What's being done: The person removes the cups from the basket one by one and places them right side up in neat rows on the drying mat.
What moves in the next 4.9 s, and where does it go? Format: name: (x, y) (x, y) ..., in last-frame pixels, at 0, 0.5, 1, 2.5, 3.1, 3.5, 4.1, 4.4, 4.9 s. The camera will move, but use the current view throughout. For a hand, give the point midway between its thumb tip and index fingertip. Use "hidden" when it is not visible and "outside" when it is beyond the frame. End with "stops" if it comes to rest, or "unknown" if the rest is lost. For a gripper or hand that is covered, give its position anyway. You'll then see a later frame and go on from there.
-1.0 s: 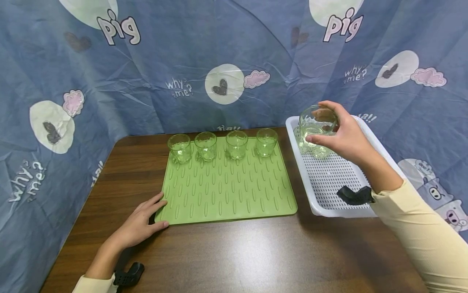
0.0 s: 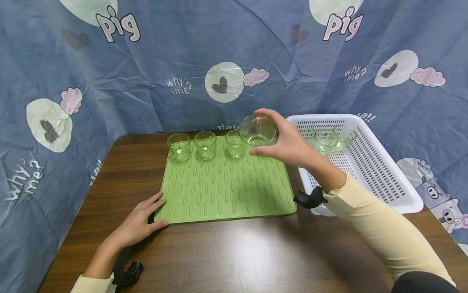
clear green glass cup: (258, 133) (215, 147) (191, 165) (177, 188) stops
right hand: (245, 133) (204, 146) (180, 164) (166, 184) (164, 185) (163, 185) (167, 183) (175, 181) (185, 185)

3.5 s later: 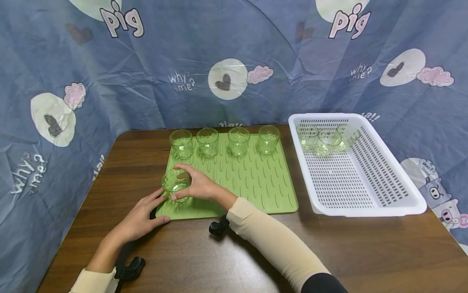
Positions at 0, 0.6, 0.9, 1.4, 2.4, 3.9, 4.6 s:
right hand: (166, 181) (169, 180) (177, 178) (188, 183) (260, 169) (301, 140) (319, 134)

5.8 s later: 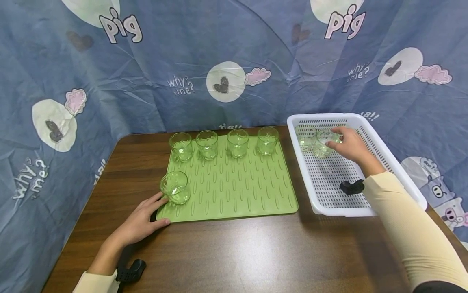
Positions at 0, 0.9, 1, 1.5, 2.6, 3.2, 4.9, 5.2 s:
clear green glass cup: (325, 144) (324, 147) (325, 147) (326, 151) (325, 151) (325, 151) (340, 137) (345, 133)
right hand: (322, 136) (321, 140) (321, 141) (318, 146) (316, 146) (316, 144) (330, 133) (334, 127)

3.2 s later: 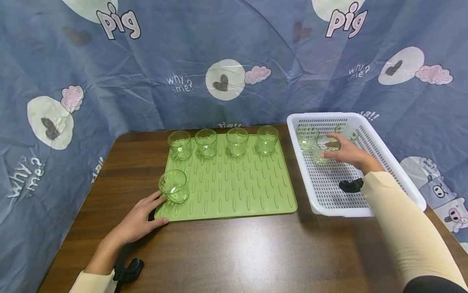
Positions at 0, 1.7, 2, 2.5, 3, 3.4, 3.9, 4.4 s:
clear green glass cup: (325, 151) (341, 137) (346, 132) (347, 125) (337, 119) (325, 119) (297, 131) (260, 145)
right hand: (316, 144) (331, 132) (335, 126) (336, 119) (324, 116) (312, 117) (285, 129) (249, 143)

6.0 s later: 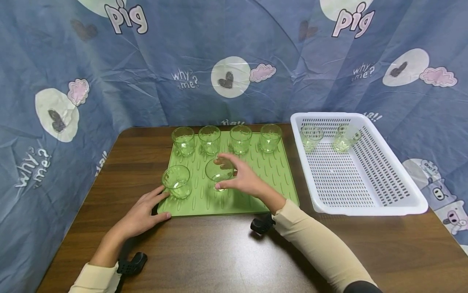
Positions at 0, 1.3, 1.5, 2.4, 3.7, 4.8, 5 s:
clear green glass cup: (220, 175) (215, 185) stops
right hand: (209, 170) (204, 178) (204, 178) (204, 178) (250, 174) (302, 130) (305, 126)

